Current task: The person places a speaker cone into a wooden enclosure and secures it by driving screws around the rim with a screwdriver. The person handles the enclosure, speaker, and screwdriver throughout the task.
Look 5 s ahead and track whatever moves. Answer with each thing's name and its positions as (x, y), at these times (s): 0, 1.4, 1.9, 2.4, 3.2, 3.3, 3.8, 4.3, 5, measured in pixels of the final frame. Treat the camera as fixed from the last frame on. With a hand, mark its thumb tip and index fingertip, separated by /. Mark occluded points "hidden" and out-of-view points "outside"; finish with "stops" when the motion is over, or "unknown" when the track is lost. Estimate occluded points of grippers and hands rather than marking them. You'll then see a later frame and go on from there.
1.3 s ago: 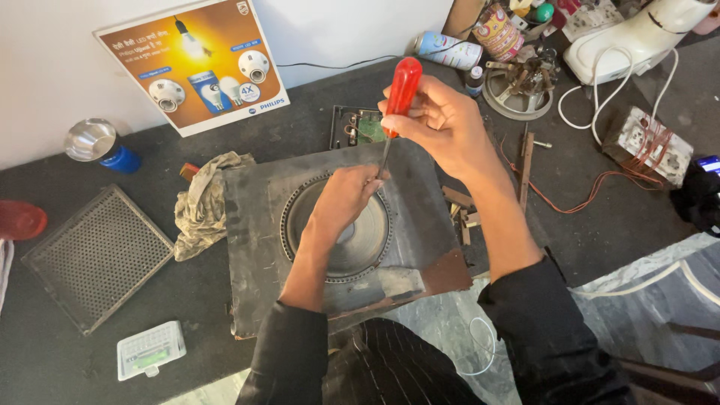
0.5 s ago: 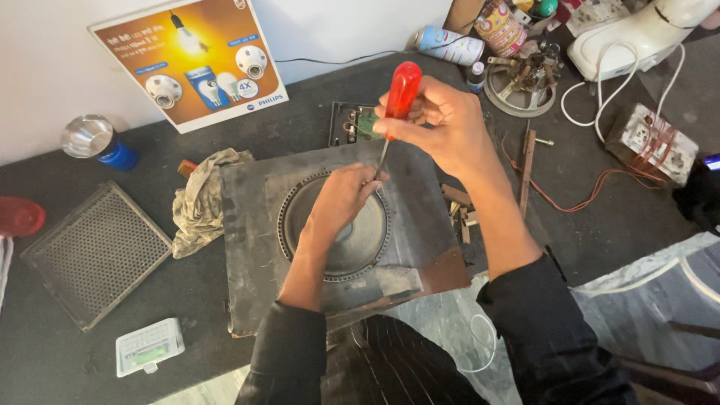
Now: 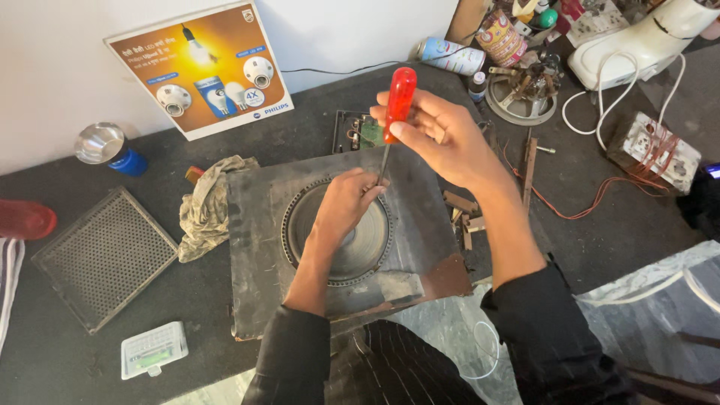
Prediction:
right hand: (398, 131)/(388, 98) (380, 135)/(385, 95) (374, 134)/(402, 109) (378, 134)/(405, 113) (373, 135)/(393, 113) (372, 134)/(392, 111) (371, 137)/(396, 117) (376, 141)/(375, 121) (378, 126)/(403, 99)

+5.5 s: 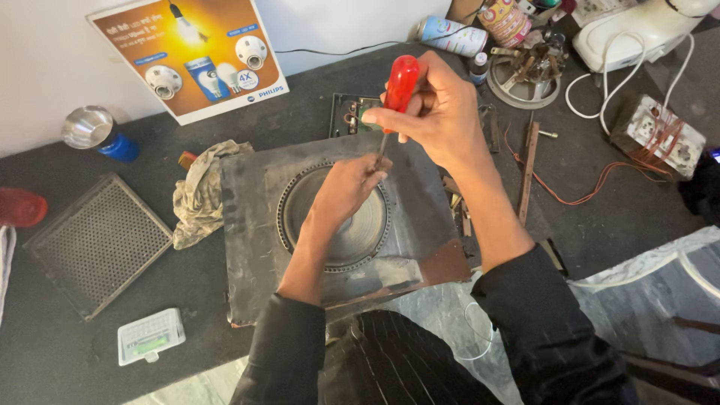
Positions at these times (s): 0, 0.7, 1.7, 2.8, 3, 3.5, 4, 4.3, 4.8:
red-handled screwdriver: (396, 102) (391, 106) (389, 103) (374, 109) (380, 106) (395, 103) (396, 109) (400, 101) (401, 97)
right hand: (372, 114)/(397, 93) (373, 119)/(387, 81) (378, 115)/(391, 89) (369, 127)/(374, 88) (366, 119)/(380, 79) (377, 115)/(382, 89) (392, 119)/(380, 89) (383, 109)/(403, 83) (380, 103)/(404, 83)

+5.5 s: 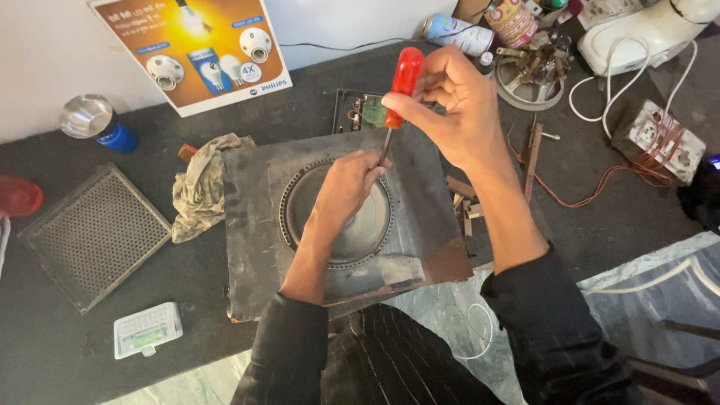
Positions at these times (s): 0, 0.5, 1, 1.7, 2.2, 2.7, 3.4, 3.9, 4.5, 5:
red-handled screwdriver: (401, 96) (403, 101) (407, 99) (407, 93) (407, 100) (394, 93) (395, 92) (392, 96) (390, 77) (389, 92)
right hand: (390, 101)/(411, 81) (402, 113)/(397, 79) (394, 107)/(397, 68) (398, 110)/(390, 73) (391, 111)/(412, 87) (397, 106)/(385, 76) (385, 105)/(395, 76) (386, 109)/(389, 81) (381, 93)/(383, 68) (377, 101)/(385, 77)

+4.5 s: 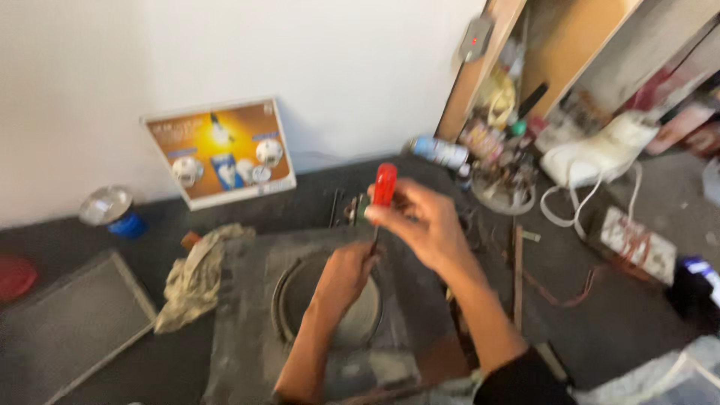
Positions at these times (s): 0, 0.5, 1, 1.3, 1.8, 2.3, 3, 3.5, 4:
red-handled screwdriver: (381, 200) (381, 211) (387, 211) (393, 212) (388, 209) (390, 212) (391, 206) (380, 218) (383, 213)
right hand: (374, 213)/(376, 193) (371, 218)/(377, 199) (375, 218)/(382, 199) (380, 216)/(393, 205) (377, 218)/(381, 200) (381, 224)/(374, 194) (376, 208)/(391, 202) (380, 230)/(376, 208) (378, 222)/(388, 208)

